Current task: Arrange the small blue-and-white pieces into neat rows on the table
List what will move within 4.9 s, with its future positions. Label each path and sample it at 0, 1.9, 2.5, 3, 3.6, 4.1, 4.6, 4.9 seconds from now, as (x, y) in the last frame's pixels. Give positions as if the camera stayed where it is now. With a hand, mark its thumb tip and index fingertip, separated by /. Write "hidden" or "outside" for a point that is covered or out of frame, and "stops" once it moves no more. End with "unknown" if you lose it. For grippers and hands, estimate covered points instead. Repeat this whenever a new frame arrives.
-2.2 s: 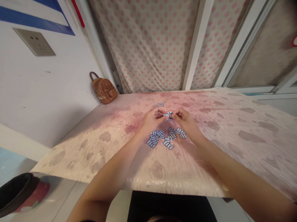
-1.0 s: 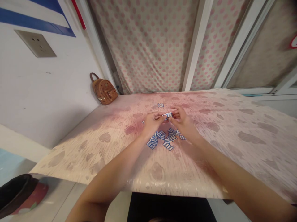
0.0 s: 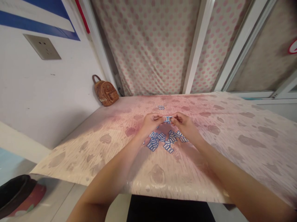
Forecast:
small stack of blue-and-white labels: (168, 119) (162, 111) stops
blue-and-white label piece: hidden (169, 123) (169, 123) (169, 123) (169, 123) (171, 124) (155, 114) (154, 117)
left hand: (168, 118)/(166, 119) (159, 111)/(157, 111) (159, 111)/(156, 110) (161, 111)/(158, 112) (169, 122)/(167, 124) (171, 124)/(168, 122) (152, 115)/(151, 116) (151, 118)/(150, 119)
right hand: (172, 118)/(172, 121) (189, 116)/(186, 116) (186, 118)/(184, 120) (187, 118)/(184, 120) (189, 119)/(187, 120) (175, 125)/(177, 127) (181, 130)/(184, 130) (177, 135)/(179, 136)

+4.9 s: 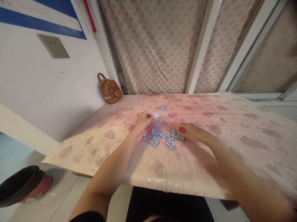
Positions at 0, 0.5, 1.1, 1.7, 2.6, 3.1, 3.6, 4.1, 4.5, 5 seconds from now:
blue-and-white label piece: (156, 115) (169, 126) (160, 115) (159, 114) (170, 124) (173, 120) (174, 121) (171, 122) stops
blue-and-white label piece: hidden hidden hidden hidden (155, 133) (156, 133) (157, 128) (158, 121) (159, 125) (160, 118)
left hand: (153, 116)/(153, 117) (168, 126)/(166, 126) (158, 116)/(157, 117) (157, 116)/(156, 117) (167, 124)/(165, 126) (153, 132)/(153, 131) (155, 127)/(156, 126) (156, 123)/(155, 123) (157, 126)/(151, 128) (160, 121)/(157, 124)
right hand: (179, 134)/(180, 134) (178, 131)/(175, 132) (168, 134)/(163, 130) (171, 126)/(170, 128) (172, 123)/(172, 124) (176, 119)/(177, 122) (176, 119)/(178, 123) (175, 121)/(176, 123) stops

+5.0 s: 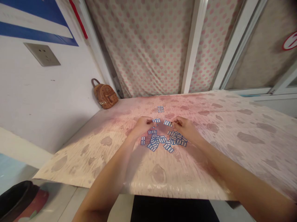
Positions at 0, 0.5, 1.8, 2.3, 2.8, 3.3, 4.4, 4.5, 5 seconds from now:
blue-and-white label piece: (168, 123) (165, 126) (166, 124) (167, 124) (167, 122) (167, 122) (167, 123) (167, 123) (156, 115)
left hand: (157, 123)/(154, 127) (165, 130)/(162, 134) (167, 125)/(164, 127) (166, 124)/(165, 127) (166, 124)/(165, 125) (166, 124)/(165, 125) (165, 122)/(166, 123) (165, 121)/(166, 123) (153, 115)/(153, 116)
right hand: (173, 124)/(172, 125) (170, 126)/(170, 128) (169, 124)/(172, 127) (168, 127)/(165, 121) (170, 123)/(170, 125) (170, 123)/(172, 128) (169, 125)/(171, 130) (169, 124)/(172, 130) (174, 127)/(173, 128)

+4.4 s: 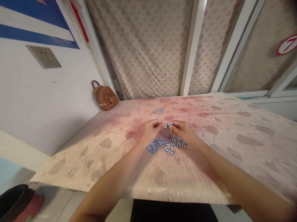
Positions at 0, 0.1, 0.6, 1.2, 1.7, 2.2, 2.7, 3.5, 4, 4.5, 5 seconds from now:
blue-and-white label piece: (168, 125) (167, 125) (156, 118) (155, 118) (163, 123) (167, 123) (168, 123) (168, 125) (169, 124) (168, 124) (164, 122)
blue-and-white label piece: hidden hidden (172, 136) (171, 138) (170, 122) (171, 122) hidden hidden hidden hidden hidden
left hand: (166, 124)/(166, 125) (165, 124)/(166, 125) (153, 117)/(154, 118) (152, 118)/(153, 118) (160, 122)/(162, 123) (164, 123)/(165, 123) (166, 124)/(166, 124) (166, 124)/(167, 125) (167, 125)/(168, 124) (166, 124)/(166, 124) (162, 123)/(162, 123)
right hand: (169, 127)/(171, 132) (169, 127)/(172, 133) (174, 129)/(173, 130) (171, 134)/(169, 136) (173, 122)/(175, 124) (171, 123)/(175, 125) (172, 125)/(174, 126) (169, 128)/(165, 120) (170, 128)/(166, 122) (170, 128)/(167, 122) (179, 125)/(177, 127)

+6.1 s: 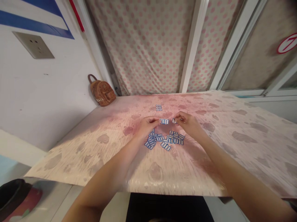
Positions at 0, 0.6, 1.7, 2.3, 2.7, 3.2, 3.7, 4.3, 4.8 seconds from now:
blue-and-white label piece: (164, 121) (171, 125) (167, 120) (168, 120) (167, 120) (167, 120) (169, 122) (167, 120) (166, 120)
left hand: (163, 121)/(162, 121) (168, 124)/(168, 124) (163, 120)/(165, 120) (166, 121)/(166, 119) (164, 120)/(165, 119) (165, 121)/(166, 118) (166, 121)/(167, 120) (164, 120)/(164, 118) (164, 120)/(164, 119)
right hand: (176, 120)/(174, 120) (171, 119)/(170, 119) (170, 119)/(171, 117) (169, 121)/(171, 122) (169, 121)/(171, 120) (168, 117)/(167, 124) (170, 117)/(168, 124) (168, 124)/(164, 119) (170, 121)/(170, 123)

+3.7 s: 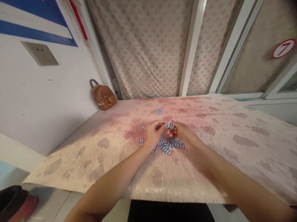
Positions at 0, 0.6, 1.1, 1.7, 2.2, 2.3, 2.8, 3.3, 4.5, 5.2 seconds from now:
blue-and-white label piece: (169, 126) (168, 124) (167, 124) (160, 120) (161, 115) stops
blue-and-white label piece: hidden hidden hidden hidden hidden hidden hidden hidden (173, 142) (159, 130)
left hand: (166, 125)/(168, 123) (164, 123)/(164, 122) (165, 124)/(164, 123) (156, 120)/(156, 121) (158, 113)/(155, 114) (157, 113)/(153, 114) (157, 116)/(154, 116) unknown
right hand: (170, 121)/(168, 128) (168, 128)/(164, 122) (170, 125)/(170, 127) (174, 121)/(174, 120) (176, 121)/(176, 118) (175, 122)/(175, 119) (174, 123)/(174, 120) (175, 122)/(175, 120) (179, 125)/(177, 128) (178, 127)/(177, 131)

